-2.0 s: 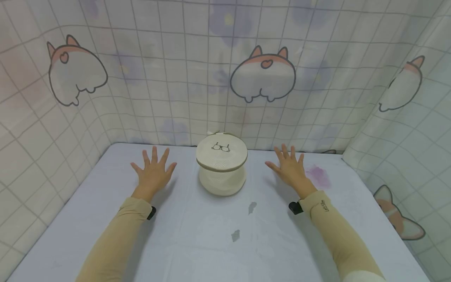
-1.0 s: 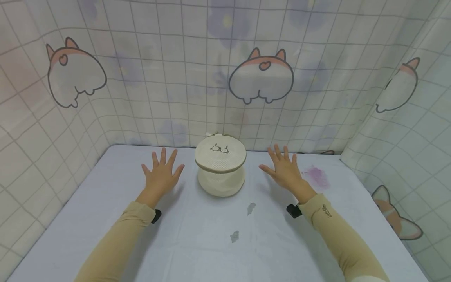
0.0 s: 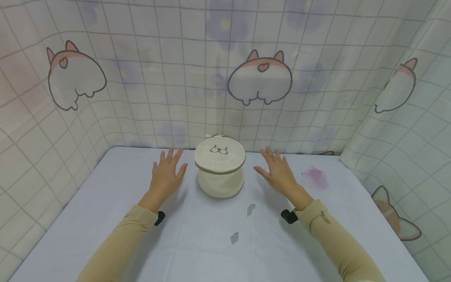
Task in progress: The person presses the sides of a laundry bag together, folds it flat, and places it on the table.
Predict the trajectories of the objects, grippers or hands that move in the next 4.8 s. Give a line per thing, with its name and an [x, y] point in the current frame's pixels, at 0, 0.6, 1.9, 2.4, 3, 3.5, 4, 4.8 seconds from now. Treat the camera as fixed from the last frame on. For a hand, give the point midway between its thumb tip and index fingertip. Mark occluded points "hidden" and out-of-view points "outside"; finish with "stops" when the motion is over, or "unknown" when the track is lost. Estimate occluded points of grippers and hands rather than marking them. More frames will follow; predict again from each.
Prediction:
left hand: [186, 156] [185, 154] [188, 151] [190, 152] [193, 152] [196, 153] stops
right hand: [256, 158] [253, 156] [250, 152] [248, 151] [244, 152] [243, 153] stops

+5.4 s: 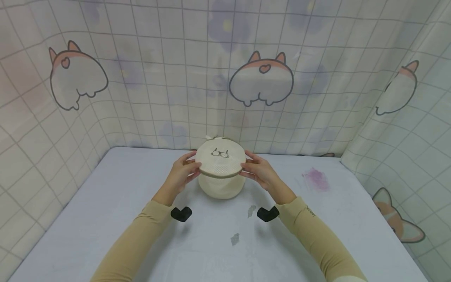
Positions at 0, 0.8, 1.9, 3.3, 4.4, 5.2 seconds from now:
left hand: [199, 157] [199, 159] [199, 161] [200, 163] stops
right hand: [243, 157] [242, 159] [242, 162] [242, 163] [241, 166] [241, 168]

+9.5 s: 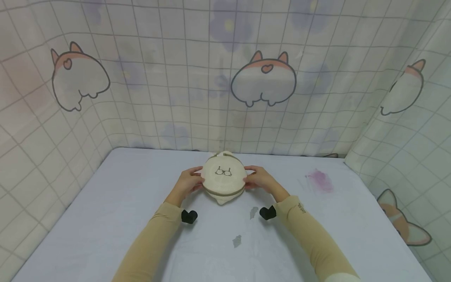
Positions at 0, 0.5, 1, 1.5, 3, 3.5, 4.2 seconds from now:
left hand: [204, 172] [204, 173] [204, 173] [204, 174] [203, 172] [209, 172] [219, 173]
right hand: [243, 172] [242, 173] [242, 173] [242, 174] [242, 171] [244, 166] [230, 170]

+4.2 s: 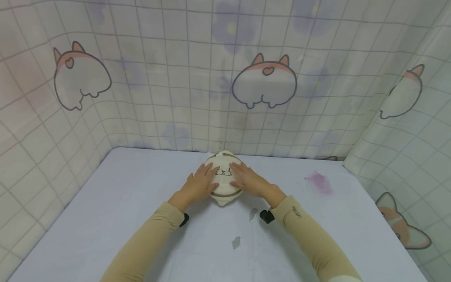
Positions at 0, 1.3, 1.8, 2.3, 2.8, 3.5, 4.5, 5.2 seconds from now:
right hand: [230, 171] [225, 178] stops

